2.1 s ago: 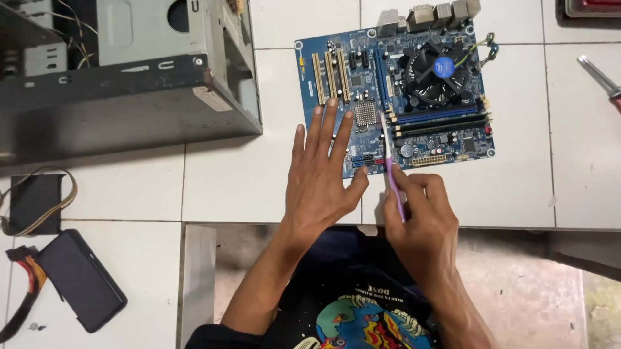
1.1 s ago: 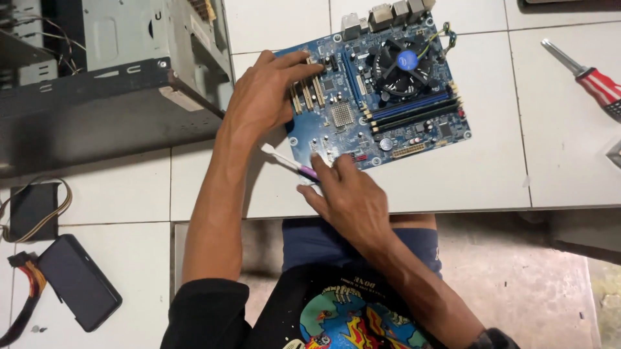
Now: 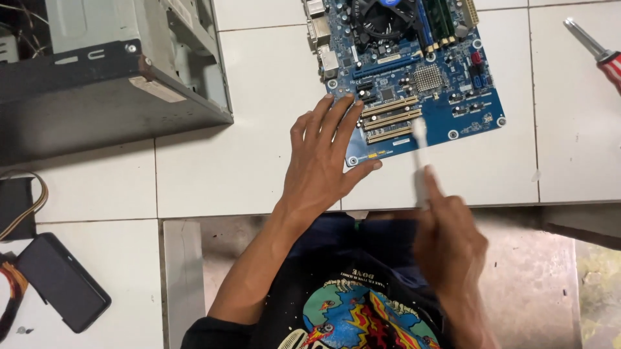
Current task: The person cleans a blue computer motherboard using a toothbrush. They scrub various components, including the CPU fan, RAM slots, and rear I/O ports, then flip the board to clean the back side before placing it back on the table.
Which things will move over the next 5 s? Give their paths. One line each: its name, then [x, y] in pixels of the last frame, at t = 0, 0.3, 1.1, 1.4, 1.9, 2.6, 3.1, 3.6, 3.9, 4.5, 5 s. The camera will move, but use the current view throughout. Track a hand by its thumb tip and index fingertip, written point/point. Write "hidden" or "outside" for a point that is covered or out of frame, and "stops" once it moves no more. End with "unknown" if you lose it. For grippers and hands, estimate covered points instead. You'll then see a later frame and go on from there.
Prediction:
white and purple toothbrush: [427, 170] [395, 184] [374, 165] [414, 149] [366, 154] [381, 170] [423, 150] [386, 157] [422, 143] [405, 154] [435, 149]
left hand: [380, 163]/[359, 108] [368, 165]/[354, 115] [370, 162]/[357, 117] [378, 171]/[348, 106] [366, 162]/[342, 103] [376, 168]/[343, 100] stops
right hand: [426, 209]/[420, 174] [400, 220]/[394, 194] [390, 198]/[377, 164] [428, 190]/[419, 152] [371, 194]/[370, 159] [395, 209]/[386, 176] [429, 195]/[421, 153] [402, 190]/[389, 159] [428, 178]/[423, 143] [422, 195]/[407, 152] [448, 192]/[437, 152]

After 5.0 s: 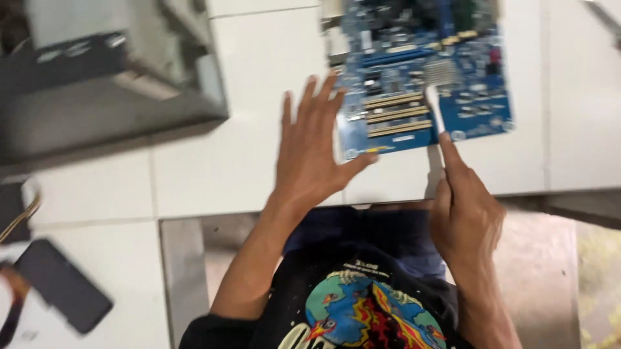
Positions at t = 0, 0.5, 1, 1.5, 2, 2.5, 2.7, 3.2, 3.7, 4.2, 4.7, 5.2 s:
white and purple toothbrush: [443, 136] [438, 128] [434, 133] [410, 147] [398, 155] [400, 148] [409, 148] [393, 151] [394, 151] [444, 109] [444, 122] [444, 99]
left hand: [380, 155]/[347, 90] [376, 154]/[345, 90] [373, 157]/[343, 92] [374, 158]/[347, 90] [374, 164]/[368, 87] stops
right hand: [456, 181]/[446, 139] [440, 166]/[442, 131] [440, 178]/[440, 136] [425, 186]/[413, 146] [406, 194]/[402, 160] [398, 192]/[403, 150] [408, 190]/[414, 148] [404, 192]/[397, 154] [404, 190]/[397, 157] [458, 148]/[445, 115] [458, 163]/[447, 123] [461, 144]/[450, 98]

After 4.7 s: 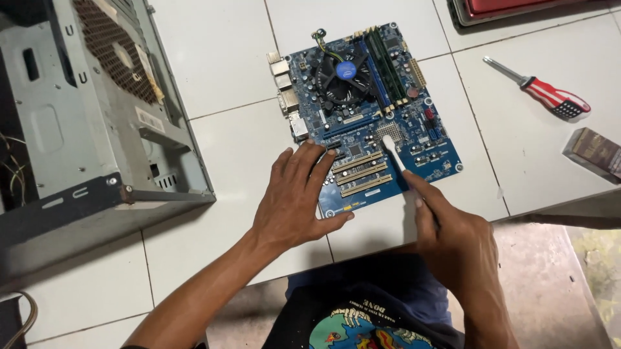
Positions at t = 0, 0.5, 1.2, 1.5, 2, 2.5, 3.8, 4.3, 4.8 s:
white and purple toothbrush: [405, 174] [401, 154] [411, 156] [409, 155] [418, 177] [411, 164] [414, 179] [400, 159] [407, 181]
right hand: [425, 207]/[407, 174] [424, 190]/[405, 152] [430, 181]/[412, 151] [426, 179]/[412, 149] [437, 210]/[421, 174] [425, 190]/[415, 158] [435, 209]/[417, 177] [416, 189]/[402, 159] [429, 214]/[411, 182]

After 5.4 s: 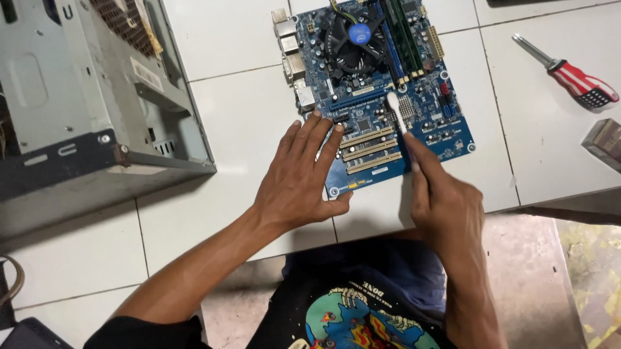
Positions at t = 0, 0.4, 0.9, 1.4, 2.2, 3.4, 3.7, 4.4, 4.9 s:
white and purple toothbrush: [407, 138] [409, 143] [407, 156] [419, 143] [429, 143] [389, 132] [365, 147] [372, 159] [377, 183]
left hand: [350, 193]/[341, 130] [350, 193]/[340, 130] [349, 193]/[339, 131] [350, 194]/[341, 130] [349, 192]/[341, 130] [354, 193]/[330, 127] [355, 194]/[331, 127] [352, 193]/[329, 131] [301, 108]/[321, 85]
right hand: [421, 172]/[410, 137] [427, 182]/[411, 143] [422, 193]/[407, 156] [443, 179]/[426, 145] [449, 164]/[436, 141] [402, 158]/[394, 132] [381, 175]/[366, 149] [391, 191]/[375, 163] [400, 204]/[394, 200]

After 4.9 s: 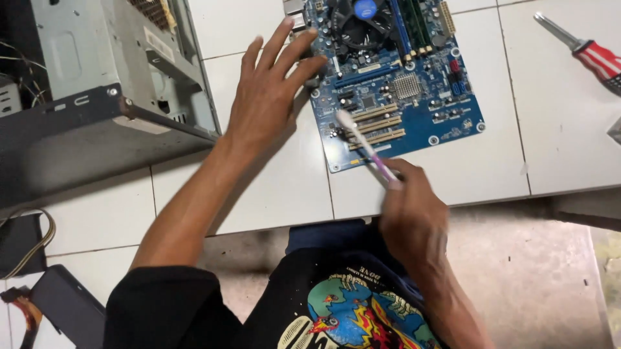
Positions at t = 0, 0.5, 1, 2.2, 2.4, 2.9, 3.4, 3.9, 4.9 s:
blue computer motherboard: [386, 66] [389, 69] [382, 53] [376, 31] [380, 29] [380, 36] [376, 34] [376, 28] [375, 24]
white and purple toothbrush: [375, 159] [423, 131] [466, 93] [373, 138] [370, 139] [386, 128] [392, 124] [345, 152] [325, 153]
left hand: [305, 85]/[322, 60] [340, 138]/[349, 112] [348, 155]/[333, 110] [313, 110]/[284, 68] [323, 112]/[290, 70] [318, 114]/[284, 69] [314, 108]/[280, 61] [301, 96]/[282, 62] [299, 92]/[278, 60]
right hand: [396, 180]/[392, 178] [417, 169]/[429, 126] [484, 119]/[474, 89] [385, 165]/[380, 134] [382, 168]/[376, 141] [394, 156]/[396, 128] [400, 153]/[404, 126] [360, 177]/[350, 154] [348, 178]/[332, 156]

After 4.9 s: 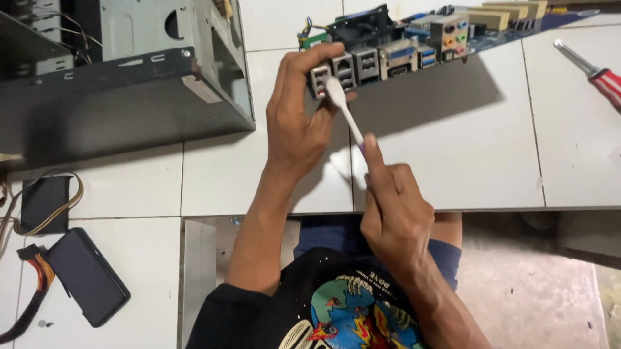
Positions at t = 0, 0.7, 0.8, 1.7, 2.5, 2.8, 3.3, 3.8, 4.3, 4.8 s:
blue computer motherboard: [425, 33] [437, 46] [434, 42] [411, 45] [368, 73] stops
white and purple toothbrush: [362, 145] [388, 134] [390, 139] [446, 133] [471, 149] [426, 150] [455, 151] [495, 151] [488, 141] [456, 131]
left hand: [345, 87]/[336, 53] [364, 103]/[354, 67] [360, 101]/[352, 66] [327, 98]/[313, 63] [294, 149]/[305, 127] [348, 151]/[346, 119] [376, 145]/[366, 128] [377, 142]/[367, 128] [373, 140]/[364, 126] [373, 145]/[361, 132]
right hand: [379, 172]/[371, 147] [392, 159]/[399, 136] [392, 164]/[399, 139] [443, 157]/[460, 135] [482, 164]/[477, 147] [441, 167]/[434, 146] [484, 170]/[469, 148] [522, 160]/[510, 146] [521, 153]/[500, 134] [491, 140]/[473, 127]

